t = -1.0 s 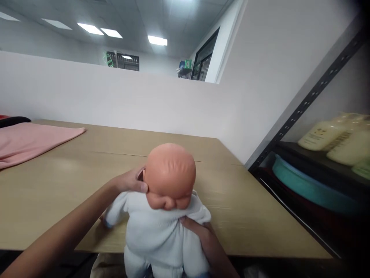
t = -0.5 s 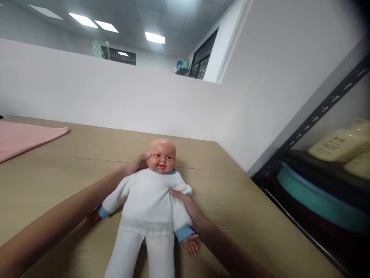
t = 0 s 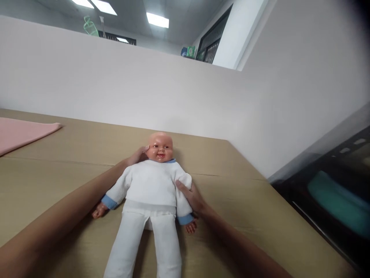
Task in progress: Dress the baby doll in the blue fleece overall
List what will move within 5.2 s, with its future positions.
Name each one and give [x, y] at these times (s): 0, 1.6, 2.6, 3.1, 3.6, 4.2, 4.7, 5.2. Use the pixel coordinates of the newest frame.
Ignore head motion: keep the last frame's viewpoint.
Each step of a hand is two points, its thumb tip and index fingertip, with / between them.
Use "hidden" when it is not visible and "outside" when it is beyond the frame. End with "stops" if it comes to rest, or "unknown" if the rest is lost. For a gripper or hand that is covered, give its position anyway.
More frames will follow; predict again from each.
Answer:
baby doll in white clothes: [151, 197] [151, 197] [150, 195] [148, 207] stops
left hand: [151, 145]/[163, 152] [154, 148]/[160, 148] [141, 169]/[140, 169] outside outside outside unknown

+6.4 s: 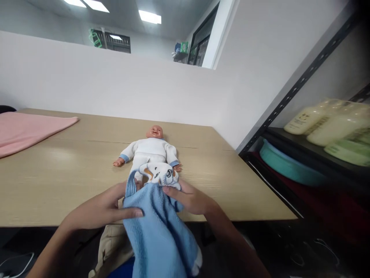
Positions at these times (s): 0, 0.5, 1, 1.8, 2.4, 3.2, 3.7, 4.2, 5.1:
blue fleece overall: [156, 224] [136, 225] [145, 221] [148, 214] [138, 213] [146, 186] [144, 184] [140, 183] [150, 175]
left hand: [139, 209]/[144, 191] [104, 244]/[133, 222] [128, 205]/[141, 204] [131, 212]/[141, 215] [134, 220]/[137, 207] [138, 188]/[136, 184] [135, 193]/[136, 185] [134, 190]/[135, 186] [135, 176]/[135, 171]
right hand: [159, 192]/[150, 182] [144, 223]/[131, 202] [148, 233]/[132, 209] [151, 218]/[139, 211] [139, 225]/[132, 205] [149, 186]/[144, 179] [147, 191]/[143, 186] [142, 188]/[137, 181] unknown

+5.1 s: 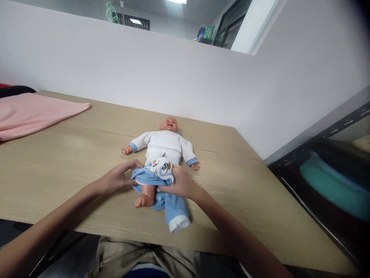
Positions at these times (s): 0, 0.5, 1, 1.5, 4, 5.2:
blue fleece overall: [160, 188] [167, 189] [173, 188] [172, 185] [169, 185] [174, 195]
left hand: [142, 181]/[143, 173] [153, 174]/[159, 158] [167, 181]/[170, 172] [175, 169]/[180, 165] [164, 184]/[167, 179] [177, 203]/[174, 194]

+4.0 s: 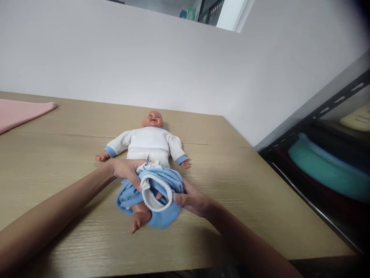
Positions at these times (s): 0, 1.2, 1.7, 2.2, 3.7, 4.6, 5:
blue fleece overall: [152, 195] [159, 206] [158, 214] [159, 213] [153, 187] [150, 166] [152, 167]
left hand: [145, 195]/[152, 185] [161, 222]/[158, 208] [154, 213]/[154, 198] [149, 216]/[160, 195] unknown
right hand: [170, 196]/[157, 191] [165, 206]/[169, 191] [169, 221]/[176, 205] [168, 219]/[175, 200] [173, 163]/[173, 165] [165, 146]/[167, 149] [171, 151]/[172, 154]

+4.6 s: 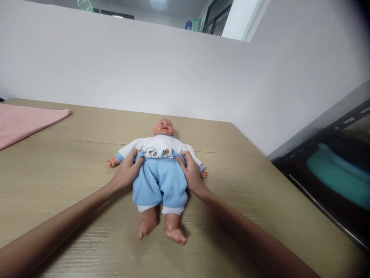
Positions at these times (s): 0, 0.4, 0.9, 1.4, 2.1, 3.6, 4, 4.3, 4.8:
right hand: [176, 155]/[177, 158] [181, 160]/[182, 163] [181, 158]/[181, 158] [174, 157]/[175, 156] [184, 159]/[181, 159] unknown

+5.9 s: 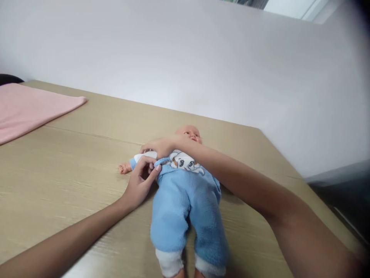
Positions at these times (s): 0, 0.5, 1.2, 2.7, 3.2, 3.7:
blue fleece overall: [187, 201] [185, 198] [179, 199] [178, 194] stops
left hand: [160, 166]/[158, 168] [156, 172]/[156, 171] [148, 149]/[146, 152] [171, 154]/[165, 151] [161, 163]/[163, 151] [136, 160]/[137, 150]
right hand: [154, 162]/[141, 158] [163, 148]/[149, 145] [165, 157]/[170, 159] [180, 142]/[182, 148] [192, 155]/[193, 156] [223, 183]/[221, 171]

